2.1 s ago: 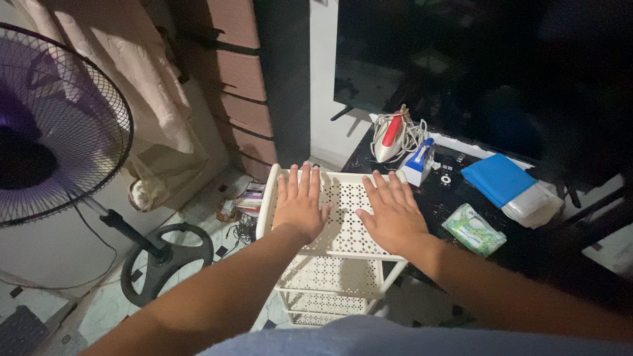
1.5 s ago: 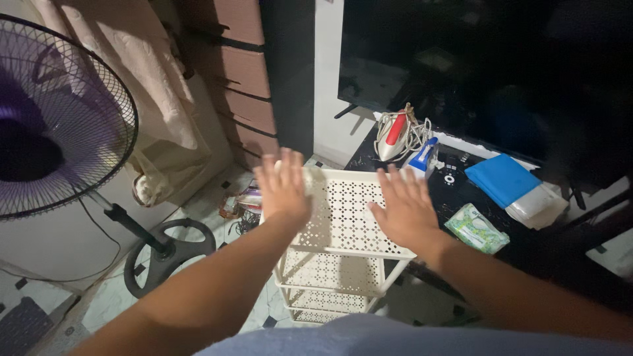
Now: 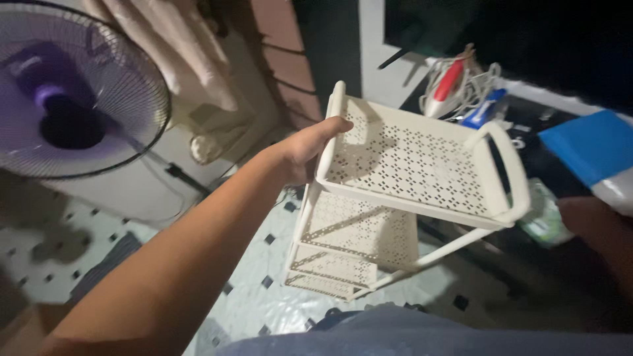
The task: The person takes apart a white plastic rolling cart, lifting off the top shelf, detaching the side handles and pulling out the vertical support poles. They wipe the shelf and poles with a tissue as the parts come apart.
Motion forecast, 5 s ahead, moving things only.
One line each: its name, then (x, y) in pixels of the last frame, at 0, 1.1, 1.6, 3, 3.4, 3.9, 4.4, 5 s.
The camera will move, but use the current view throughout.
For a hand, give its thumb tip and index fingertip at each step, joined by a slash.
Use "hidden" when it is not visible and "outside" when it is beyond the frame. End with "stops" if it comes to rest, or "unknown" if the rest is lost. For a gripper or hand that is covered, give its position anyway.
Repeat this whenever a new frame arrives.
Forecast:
white plastic rolling cart: (391, 198) (417, 209) (422, 213) (406, 222) (407, 218) (412, 215) (423, 219) (403, 215)
white U-shaped cart handle: (333, 124) (345, 147) (355, 148) (355, 164) (354, 160) (364, 157) (366, 155) (349, 152)
white tissue: hidden hidden hidden (456, 183) (466, 173) (375, 205) (362, 210) (429, 235)
left hand: (349, 126)/(349, 139) (355, 153)/(360, 169) (364, 156)/(367, 165) (375, 175)/(376, 197) (376, 171)/(379, 190) (380, 165)/(378, 184) (381, 156)/(383, 168) (362, 157)/(362, 174)
right hand: (546, 234)/(555, 237) (529, 238)/(538, 237) (551, 228)/(560, 225) (413, 188)/(410, 184) (446, 197)/(443, 171) (383, 230)/(367, 212) (378, 225)/(366, 207) (432, 259)/(427, 247)

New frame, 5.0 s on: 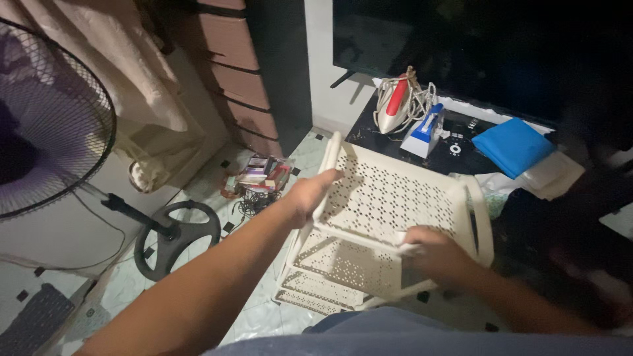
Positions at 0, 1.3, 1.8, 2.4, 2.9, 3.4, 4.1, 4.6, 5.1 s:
white plastic rolling cart: (381, 225) (402, 257) (408, 253) (393, 256) (385, 250) (388, 251) (381, 242) (388, 238) (383, 230)
white U-shaped cart handle: (328, 173) (356, 212) (355, 211) (344, 215) (335, 213) (340, 211) (329, 207) (343, 182) (338, 176)
white tissue: (404, 240) (376, 154) (369, 166) (361, 181) (432, 188) (363, 164) (407, 187) (385, 200) (361, 214)
left hand: (338, 176)/(337, 191) (342, 216)/(346, 220) (341, 221)/(338, 203) (335, 218)/(340, 203) (324, 215)/(326, 201) (330, 215)/(328, 201) (318, 208)/(318, 199) (336, 185)/(334, 180) (328, 180)/(323, 177)
right hand: (410, 262)/(404, 252) (378, 158)/(378, 146) (355, 210)/(371, 184) (346, 207)/(353, 176) (430, 201)/(427, 194) (364, 181)/(358, 172) (407, 184)/(402, 176) (456, 210)/(453, 208) (455, 270)/(448, 260)

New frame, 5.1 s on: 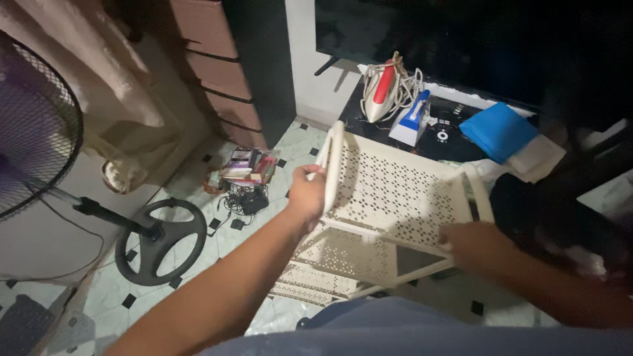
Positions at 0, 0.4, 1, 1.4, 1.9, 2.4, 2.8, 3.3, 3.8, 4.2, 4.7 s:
white plastic rolling cart: (381, 218) (386, 215) (370, 215) (366, 213) (381, 221) (388, 216) (383, 221) (379, 217) (373, 215) (360, 211) (365, 222)
white U-shaped cart handle: (333, 166) (333, 169) (314, 165) (315, 162) (331, 168) (332, 173) (326, 177) (324, 177) (316, 171) (308, 170) (303, 173)
white tissue: (359, 203) (340, 217) (476, 150) (473, 164) (469, 181) (431, 181) (402, 180) (328, 224) (349, 225) (367, 226) (414, 184)
left hand: (323, 170)/(318, 168) (323, 170)/(318, 168) (309, 169)/(311, 165) (307, 167)/(309, 163) (324, 169)/(326, 165) (322, 171)/(330, 170) (316, 179)/(320, 173) (316, 179)/(320, 170) (306, 175)/(309, 165) (299, 173)/(300, 162) (297, 177)/(301, 170)
right hand: (454, 253)/(445, 243) (338, 223)/(328, 212) (468, 165)/(462, 156) (460, 204)/(456, 185) (476, 221)/(470, 206) (336, 203)/(332, 191) (399, 181)/(400, 177) (340, 221)/(335, 222) (395, 240)/(402, 245) (379, 236)/(365, 235) (425, 194)/(415, 187)

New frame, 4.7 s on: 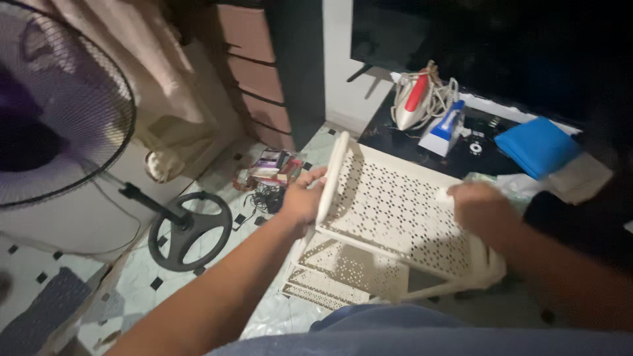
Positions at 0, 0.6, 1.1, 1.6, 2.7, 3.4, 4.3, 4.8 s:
white plastic rolling cart: (391, 229) (399, 235) (406, 235) (396, 232) (394, 239) (396, 231) (404, 230) (389, 229)
white U-shaped cart handle: (333, 175) (340, 188) (346, 197) (341, 182) (333, 195) (340, 188) (347, 183) (336, 179)
white tissue: (445, 196) (425, 185) (401, 209) (374, 237) hidden (373, 190) (349, 234) (440, 262)
left hand: (327, 179)/(331, 173) (332, 191)/(335, 181) (336, 202)/(341, 189) (332, 187)/(334, 176) (329, 199)/(329, 186) (334, 194)/(332, 182) (338, 182)/(339, 174) (329, 183)/(329, 172)
right hand: (455, 207)/(446, 199) (440, 198)/(427, 189) (349, 204)/(344, 196) (395, 256)/(378, 252) (354, 193)/(344, 182) (380, 207)/(377, 205) (356, 247)/(350, 238) (432, 268)/(427, 263)

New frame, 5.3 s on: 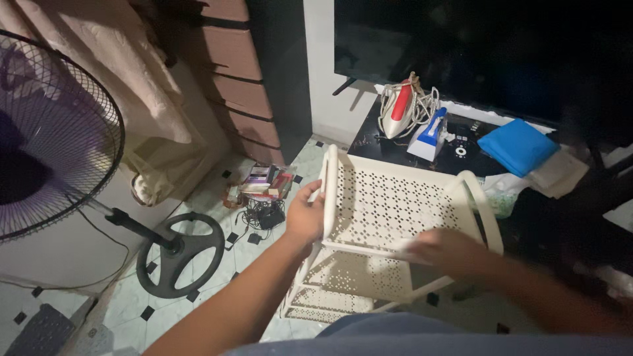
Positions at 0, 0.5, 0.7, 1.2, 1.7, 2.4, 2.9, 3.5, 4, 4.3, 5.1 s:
white plastic rolling cart: (381, 235) (399, 244) (377, 239) (401, 242) (411, 246) (420, 268) (428, 269) (431, 276) (383, 240) (406, 234) (357, 221)
white U-shaped cart handle: (330, 190) (348, 200) (328, 194) (351, 204) (355, 212) (361, 245) (363, 250) (368, 250) (437, 153) (471, 171) (448, 193)
white tissue: (405, 249) (357, 255) (394, 250) (377, 249) (362, 255) (361, 237) (362, 251) (369, 231) (449, 132) (490, 153) (462, 180)
left hand: (325, 197)/(323, 185) (339, 203)/(340, 191) (323, 199)/(324, 188) (339, 213)/(348, 217) (346, 225)/(349, 240) (352, 213)/(346, 226) (359, 230)/(350, 228) (361, 255)/(367, 230) (313, 202)/(312, 215) (326, 193)/(325, 204) (291, 186)/(293, 197)
right hand: (418, 270)/(410, 253) (356, 267)/(354, 256) (400, 262)/(399, 264) (347, 215)/(346, 229) (346, 215)/(344, 228) (346, 204)/(342, 216) (353, 215)/(353, 228) (366, 197)/(361, 214) (460, 68)/(440, 88) (512, 95)/(488, 115) (484, 134)/(463, 150)

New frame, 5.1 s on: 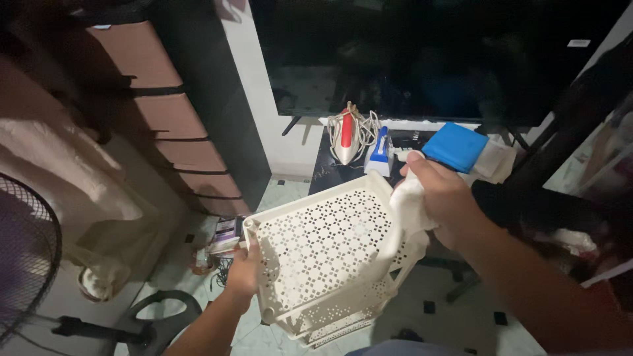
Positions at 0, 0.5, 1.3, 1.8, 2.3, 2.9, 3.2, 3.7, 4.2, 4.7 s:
white U-shaped cart handle: (401, 218) (358, 233) (369, 217) (348, 204) (310, 145) (299, 181) (263, 181) (251, 187) (224, 203) (307, 187)
white tissue: (409, 203) (364, 217) (385, 185) (377, 167) (357, 242) (347, 229) (331, 238) (363, 185) (335, 225) (393, 227)
left hand: (253, 242)/(259, 251) (298, 205)/(302, 204) (378, 197)/(383, 223) (336, 167)/(363, 202) (314, 138)/(328, 152) (291, 144)/(304, 167) (242, 149)/(272, 155) (212, 157)/(239, 154) (183, 177)/(212, 177) (287, 162)/(299, 162)
right hand: (415, 158)/(402, 174) (367, 163)/(355, 182) (378, 128)/(375, 160) (368, 118)/(363, 141) (333, 149)/(317, 171) (326, 157)/(306, 189) (319, 203)/(306, 207) (354, 142)/(348, 174) (330, 183)/(313, 215) (372, 208)/(364, 221)

